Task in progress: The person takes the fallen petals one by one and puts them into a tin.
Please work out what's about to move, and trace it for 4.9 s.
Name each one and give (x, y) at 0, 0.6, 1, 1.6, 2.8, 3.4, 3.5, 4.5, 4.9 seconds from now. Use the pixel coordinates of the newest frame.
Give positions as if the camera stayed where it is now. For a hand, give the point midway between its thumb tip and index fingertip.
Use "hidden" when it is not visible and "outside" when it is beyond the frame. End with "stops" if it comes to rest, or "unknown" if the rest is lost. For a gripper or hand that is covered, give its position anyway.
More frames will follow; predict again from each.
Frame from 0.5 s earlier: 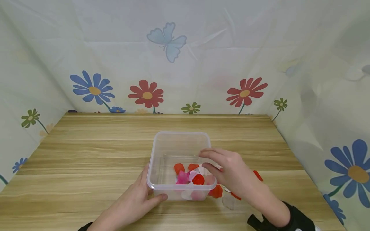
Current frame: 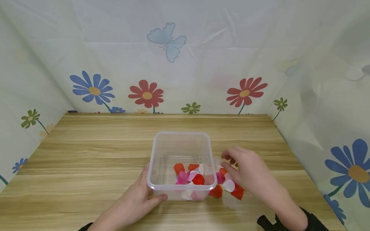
translucent white petal: (229, 201) (229, 201) (229, 201) (226, 200) (225, 179) (222, 162) (220, 161) (200, 173) hidden
right hand: (222, 163) (227, 186) (226, 193) (226, 199) (227, 180) (224, 163) (223, 161) (205, 162) (212, 158)

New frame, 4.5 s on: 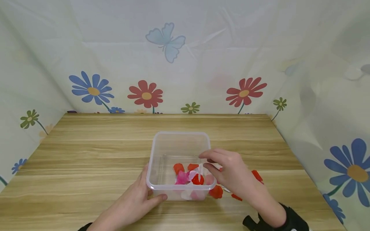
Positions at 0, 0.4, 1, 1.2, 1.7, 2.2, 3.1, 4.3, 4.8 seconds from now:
red fabric petal: (236, 196) (236, 196) (236, 196) (236, 196) (235, 194) (235, 195) (236, 180) (208, 158) (198, 162)
right hand: (204, 162) (212, 158) (227, 174) (233, 184) (234, 195) (234, 194) (234, 180) (211, 162) (203, 166)

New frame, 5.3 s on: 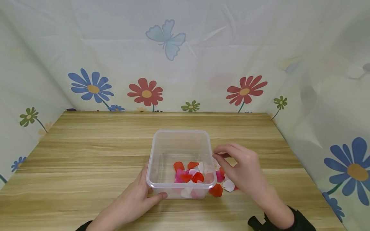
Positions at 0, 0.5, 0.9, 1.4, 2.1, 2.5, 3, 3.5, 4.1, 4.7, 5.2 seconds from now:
white fabric petal: (229, 185) (229, 185) (229, 185) (227, 185) (230, 184) (230, 177) (225, 163) (217, 151) (198, 163) (201, 162) hidden
right hand: (215, 155) (224, 166) (228, 180) (229, 181) (231, 179) (231, 174) (228, 164) (224, 154) (206, 164) (204, 162) (226, 152)

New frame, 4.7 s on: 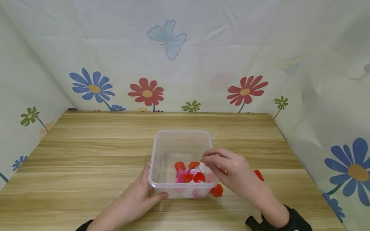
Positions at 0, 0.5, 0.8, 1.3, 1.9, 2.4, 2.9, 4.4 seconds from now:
pink fabric petal: (235, 175) (235, 175) (235, 175) (235, 175) (234, 174) (234, 172) (233, 167) (221, 147)
right hand: (205, 162) (226, 152) (229, 166) (234, 171) (234, 171) (235, 167) (234, 162) (227, 149)

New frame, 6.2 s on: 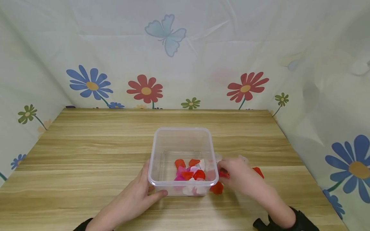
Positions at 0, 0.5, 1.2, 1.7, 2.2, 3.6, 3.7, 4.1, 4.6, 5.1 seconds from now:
red fabric petal: (217, 188) (215, 187) (217, 187) (224, 175) (225, 160) (202, 175) stops
right hand: (218, 174) (214, 182) (217, 180) (226, 173) (227, 159) (209, 156) (214, 151) (219, 158) (214, 171) (210, 173)

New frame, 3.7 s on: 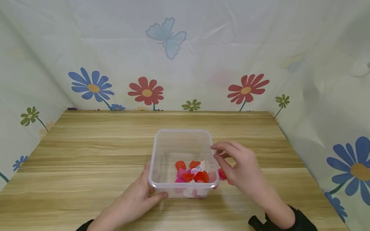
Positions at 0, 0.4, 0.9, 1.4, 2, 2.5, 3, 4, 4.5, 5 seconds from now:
magenta fabric petal: (221, 175) (221, 175) hidden hidden (221, 170) (221, 151) (210, 156) (203, 163) (204, 169) (198, 191)
right hand: (215, 153) (220, 159) (214, 173) (211, 175) (220, 169) (224, 152) (214, 156) (208, 163) (208, 158) (217, 151)

